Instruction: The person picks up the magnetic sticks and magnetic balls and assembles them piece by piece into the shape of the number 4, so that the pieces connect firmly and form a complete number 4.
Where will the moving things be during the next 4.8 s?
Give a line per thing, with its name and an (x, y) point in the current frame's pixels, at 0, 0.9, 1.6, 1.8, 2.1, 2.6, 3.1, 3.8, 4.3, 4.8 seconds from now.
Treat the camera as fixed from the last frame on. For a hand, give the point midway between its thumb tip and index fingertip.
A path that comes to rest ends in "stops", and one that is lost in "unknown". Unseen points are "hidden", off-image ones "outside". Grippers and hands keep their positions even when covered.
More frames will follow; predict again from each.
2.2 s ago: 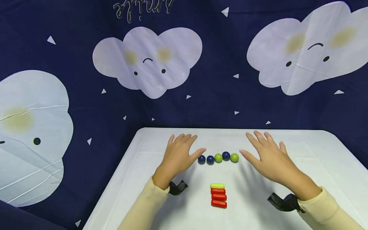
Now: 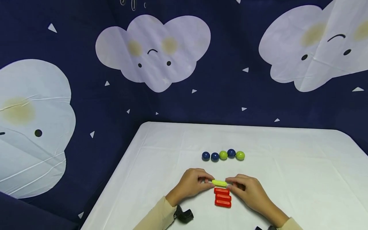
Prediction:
yellow-green magnetic stick: (220, 183) (205, 166) (203, 164) (202, 164) (202, 163) (202, 164) (202, 163) (202, 164) (205, 166) (206, 170)
left hand: (215, 184) (205, 172) (202, 169) (201, 170) (201, 169) (202, 169) (201, 169) (202, 169) (204, 171) (207, 171)
right hand: (227, 185) (227, 180) (208, 155) (207, 156) (207, 157) (207, 154) (208, 155) (208, 155) (207, 156) (207, 159)

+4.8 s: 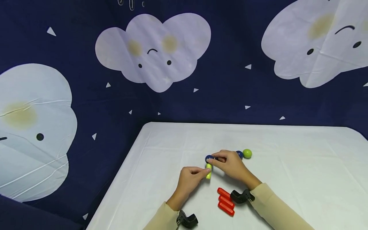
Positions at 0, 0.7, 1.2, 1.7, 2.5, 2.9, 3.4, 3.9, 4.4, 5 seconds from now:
blue magnetic ball: (209, 159) (211, 166) (211, 166) (211, 167) (211, 166) (210, 165) (210, 165) (211, 165) (211, 165) (209, 163)
blue magnetic ball: (218, 156) (218, 156) (218, 156) (218, 158) (220, 166) (211, 186) (209, 187) (209, 187) (209, 188) (208, 185)
right hand: (210, 160) (212, 165) (223, 167) (218, 157) (220, 166) (211, 187) (209, 189) (211, 187) (226, 190) (227, 196)

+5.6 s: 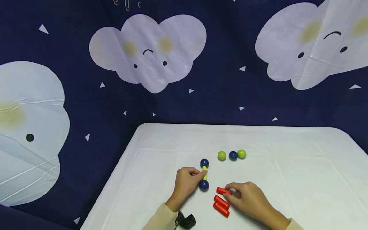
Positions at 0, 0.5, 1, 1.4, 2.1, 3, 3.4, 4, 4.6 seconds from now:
red magnetic stick: (224, 192) (223, 188) (222, 188) (219, 187) stops
left hand: (206, 175) (206, 175) (206, 175) (206, 175) (204, 175) (206, 185) stops
right hand: (224, 193) (226, 193) (224, 190) (221, 189) (219, 189) (220, 189) (224, 188) (237, 159) (233, 155)

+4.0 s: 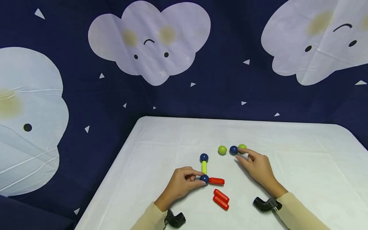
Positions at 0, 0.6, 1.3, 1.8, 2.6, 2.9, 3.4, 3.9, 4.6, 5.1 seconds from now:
blue magnetic ball: (233, 150) (233, 151) (233, 158) (231, 177) (229, 182) stops
right hand: (238, 154) (233, 151) (233, 158) (231, 177) (230, 184) (230, 184) (233, 175) (238, 166) (237, 169) (228, 194)

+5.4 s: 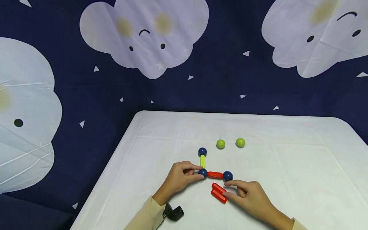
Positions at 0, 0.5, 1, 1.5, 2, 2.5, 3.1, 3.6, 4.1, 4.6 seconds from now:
red magnetic stick: (219, 189) (220, 188) (223, 185) (230, 170) (230, 163) (229, 165) (227, 166) stops
left hand: (204, 173) (204, 173) (204, 173) (204, 174) (204, 173) (204, 173) (204, 173) (204, 172) (207, 173) (224, 174)
right hand: (224, 191) (223, 192) (227, 185) (234, 166) (233, 160) (231, 160) (228, 161) (224, 159) (229, 153) (244, 138)

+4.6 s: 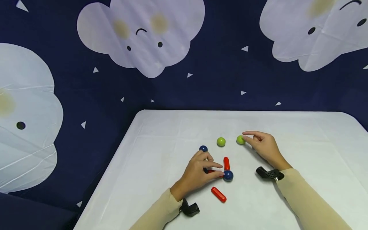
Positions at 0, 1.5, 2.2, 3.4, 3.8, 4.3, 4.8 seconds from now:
green magnetic ball: (241, 140) (238, 142) (228, 149) (224, 152) stops
left hand: (224, 172) (229, 176) (229, 176) (229, 176) (217, 171) (202, 171) (203, 171)
right hand: (244, 136) (238, 141) (228, 150) (225, 151) (226, 149) (229, 144) (226, 171)

